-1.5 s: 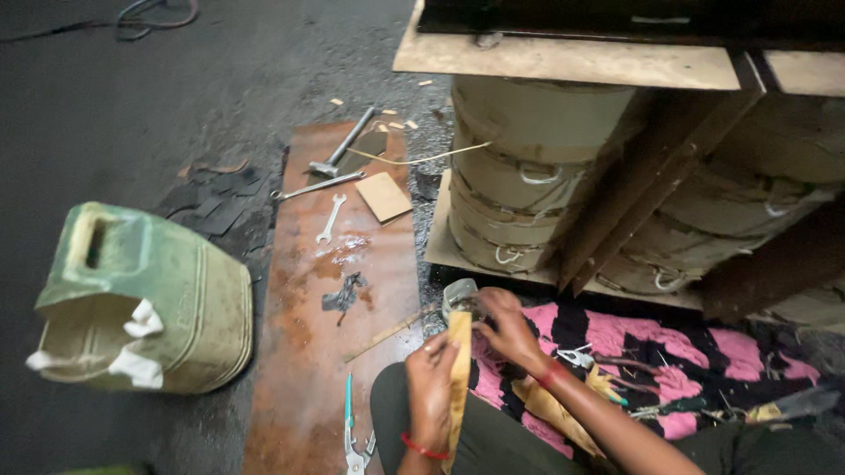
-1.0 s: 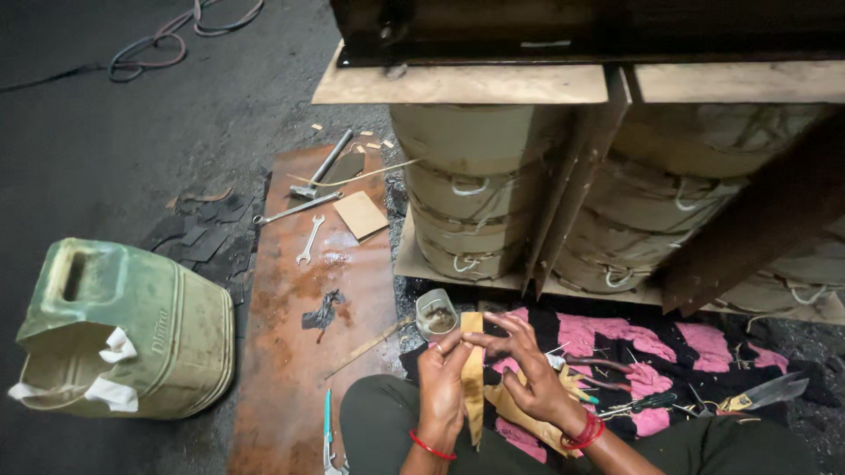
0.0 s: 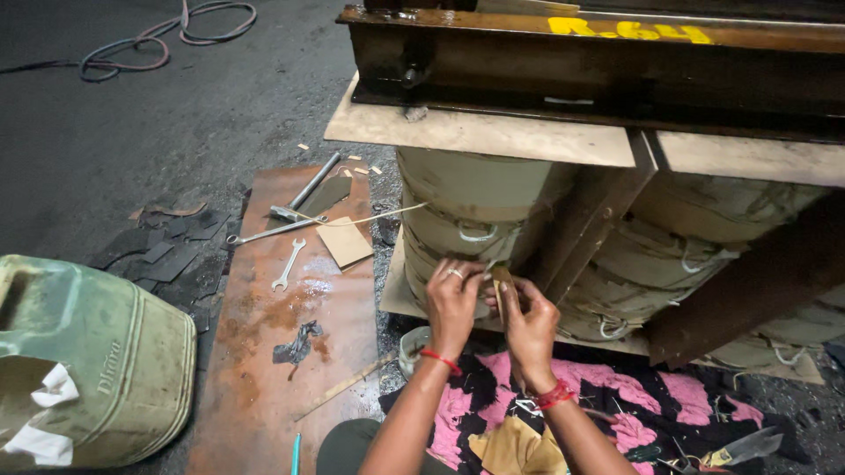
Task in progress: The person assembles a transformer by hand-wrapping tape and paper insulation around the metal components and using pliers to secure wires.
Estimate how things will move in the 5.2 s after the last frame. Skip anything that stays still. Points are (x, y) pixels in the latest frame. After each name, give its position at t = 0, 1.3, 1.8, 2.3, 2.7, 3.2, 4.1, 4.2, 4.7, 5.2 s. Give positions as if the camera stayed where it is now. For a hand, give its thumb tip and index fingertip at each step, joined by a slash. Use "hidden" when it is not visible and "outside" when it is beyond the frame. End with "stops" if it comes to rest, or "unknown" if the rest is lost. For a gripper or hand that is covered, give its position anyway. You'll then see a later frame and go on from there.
narrow folded tan paper strip: (500, 285) (478, 287) (480, 297) (475, 325) (472, 316) (489, 315) (420, 275) (428, 275) (433, 271) (493, 291)
left hand: (476, 273)/(480, 266) (463, 287)/(468, 270) (470, 291)/(471, 277) (460, 285)/(459, 276) (463, 289)/(471, 279) (465, 282)/(474, 273) (470, 275)/(467, 268) (472, 276)/(474, 268) (474, 277)/(477, 269) (460, 276)/(462, 264)
right hand: (503, 284)/(498, 278) (480, 292)/(485, 285) (484, 312)/(487, 307) (485, 285)/(490, 276) (485, 288)/(485, 273) (498, 347)/(508, 336) (483, 273)/(489, 271) (490, 272)/(491, 266) (491, 295)/(501, 269) (504, 314)/(515, 309)

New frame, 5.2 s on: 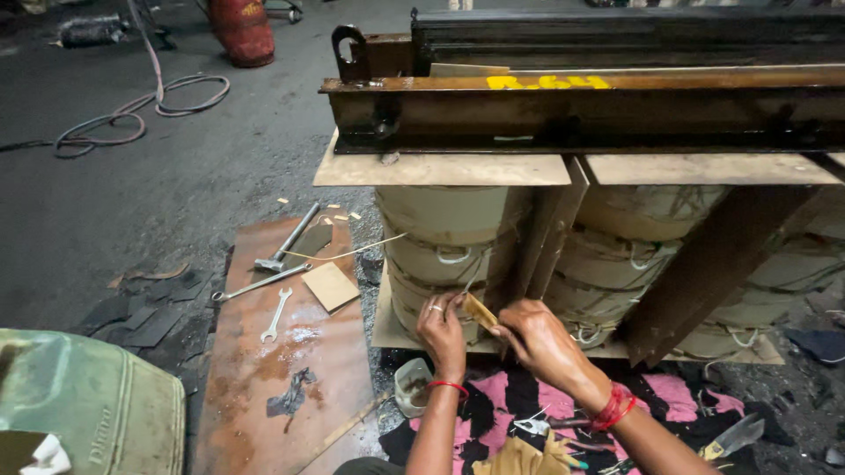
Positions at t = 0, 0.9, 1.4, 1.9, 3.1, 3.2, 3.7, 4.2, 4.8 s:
narrow folded tan paper strip: (481, 313) (433, 312) (491, 313) (477, 321) (490, 308) (483, 312) (434, 278) (489, 299) (459, 286)
left hand: (450, 304)/(451, 294) (461, 300)/(458, 292) (466, 298)/(462, 293) (468, 306)/(462, 303) (469, 305)/(468, 296) (469, 305)/(467, 296) (468, 292)/(461, 292) (476, 294)/(471, 290) (469, 292)/(461, 294)
right hand: (492, 330)/(501, 326) (474, 290)/(478, 285) (500, 326)/(507, 318) (479, 297)/(473, 308) (500, 314)/(508, 321) (486, 298)/(491, 304) (479, 289)/(489, 282) (497, 302)/(505, 298) (478, 271)/(473, 284)

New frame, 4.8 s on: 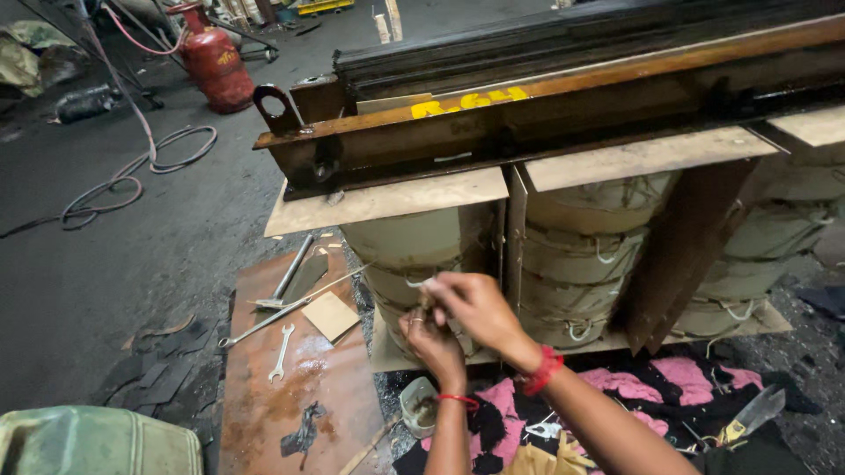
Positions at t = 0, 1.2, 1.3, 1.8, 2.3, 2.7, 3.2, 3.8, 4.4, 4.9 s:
narrow folded tan paper strip: (426, 301) (448, 324) (434, 315) (437, 299) (455, 307) (424, 320) (435, 302) (438, 299) (445, 304) (440, 312)
left hand: (440, 305)/(433, 307) (459, 316)/(450, 308) (452, 310)/(446, 307) (441, 306)/(431, 304) (448, 313)/(440, 299) (438, 311)/(434, 310) (439, 309)/(423, 307) (436, 326)/(420, 318) (440, 308)/(436, 299) (442, 319)/(435, 311)
right hand: (438, 286)/(437, 298) (448, 330)/(455, 324) (440, 329)/(446, 323) (449, 292)/(458, 287) (469, 319)/(470, 311) (438, 321)/(442, 313) (441, 296)/(450, 290) (439, 296)/(453, 290) (454, 304)/(452, 294) (440, 320)/(451, 320)

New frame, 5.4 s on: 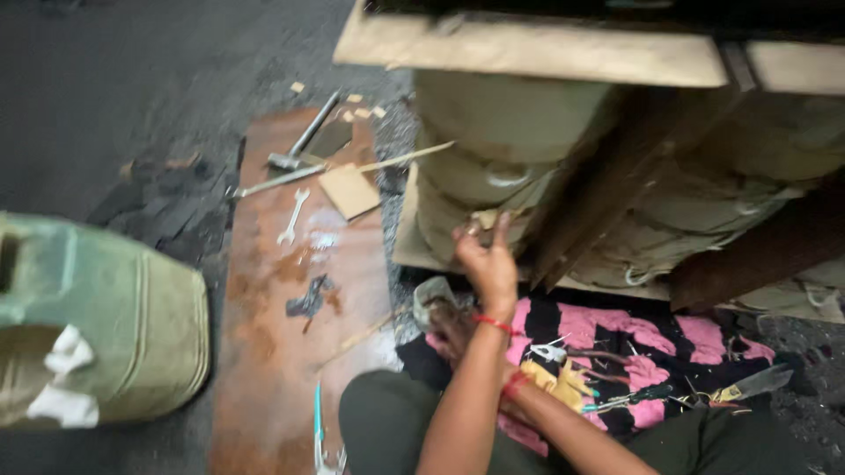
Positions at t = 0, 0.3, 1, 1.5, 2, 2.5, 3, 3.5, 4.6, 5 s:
narrow folded tan paper strip: (486, 219) (485, 220) (521, 223) (515, 228) (511, 233) (505, 233) (487, 225) (500, 235) hidden hidden
tan crepe paper sheet: (554, 384) (554, 384) (554, 384) (554, 384) (554, 384) (554, 384) (554, 384) (554, 384) (547, 389) (572, 394)
left hand: (507, 218)/(488, 223) (506, 218)/(485, 219) (528, 232)/(526, 222) (498, 228)/(502, 219) (500, 222)/(500, 217) (494, 231)/(511, 216) (503, 249)/(475, 213) (497, 232)/(473, 213) (486, 251)/(481, 272) (569, 388)/(558, 339)
right hand: (451, 348)/(451, 338) (444, 349)/(440, 334) (457, 340)/(452, 318) (521, 298)/(519, 273) (543, 283)/(530, 260) (536, 271)/(520, 253) (509, 226)/(501, 217) (532, 266)/(511, 250) (550, 396)/(591, 379) (588, 396)/(595, 376)

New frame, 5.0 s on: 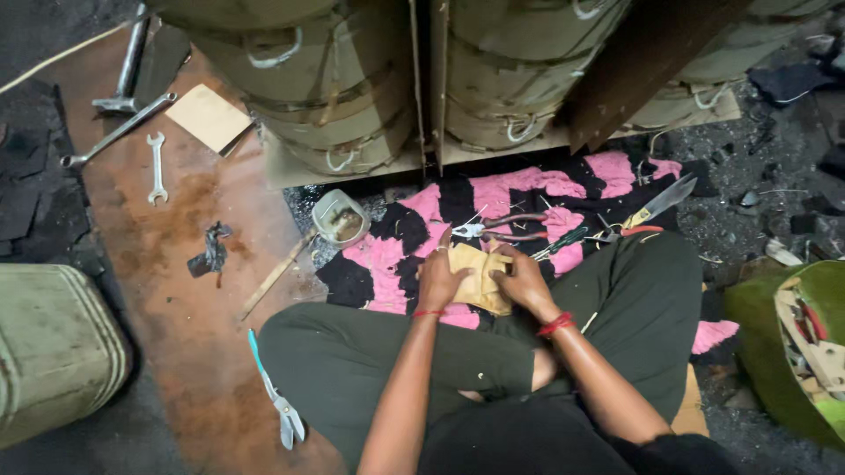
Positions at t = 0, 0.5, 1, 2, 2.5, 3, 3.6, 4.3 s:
tan crepe paper sheet: (478, 277) (482, 269) (476, 270) (447, 271) (455, 263) (451, 265) (466, 254) (468, 250)
long tan crepe paper piece: hidden hidden hidden hidden (479, 324) (462, 319) (457, 328) (466, 319)
left hand: (470, 274)/(450, 230) (436, 268)/(427, 246) (415, 270)/(416, 251) (492, 302)/(499, 287) (470, 333)/(479, 312) (465, 333)/(473, 310) (453, 347)/(465, 322) (451, 315)/(452, 307)
right hand: (493, 274)/(496, 253) (534, 267)/(542, 245) (548, 250)/(545, 239) (501, 278)/(504, 248) (486, 271)/(489, 256) (481, 267)/(497, 265) (496, 259)/(506, 254) (502, 334)/(491, 314)

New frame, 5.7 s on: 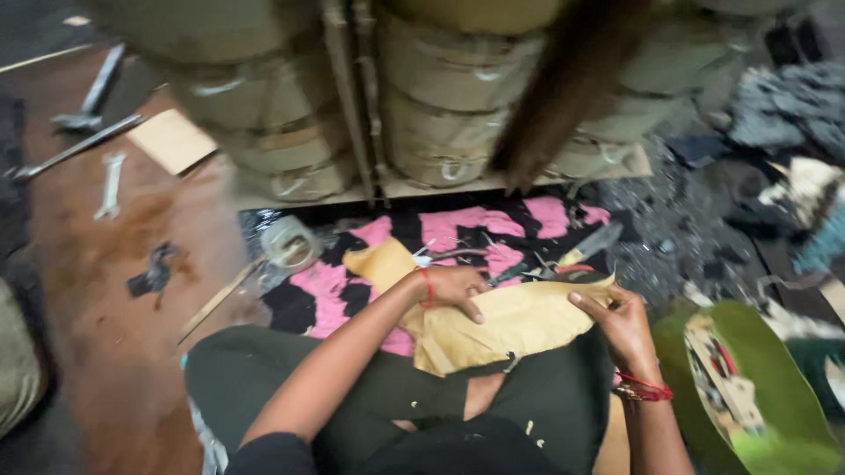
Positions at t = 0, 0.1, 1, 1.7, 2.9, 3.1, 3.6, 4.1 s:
long tan crepe paper piece: (515, 323) (524, 323) (563, 359) (555, 359) (561, 361) (560, 360) (539, 352) (511, 328)
left hand: (482, 322)/(496, 308) (479, 321)/(491, 309) (487, 311)/(499, 316) (505, 333)/(503, 326) (487, 331)/(507, 336) (485, 331)/(506, 338) (476, 325)/(480, 324) (595, 369)/(601, 358)
right hand: (574, 299)/(575, 291) (595, 312)/(595, 306) (635, 390)/(624, 380) (617, 381)/(619, 378) (631, 404)/(621, 391) (623, 398)/(615, 384) (603, 371)/(601, 371) (605, 368)/(605, 365)

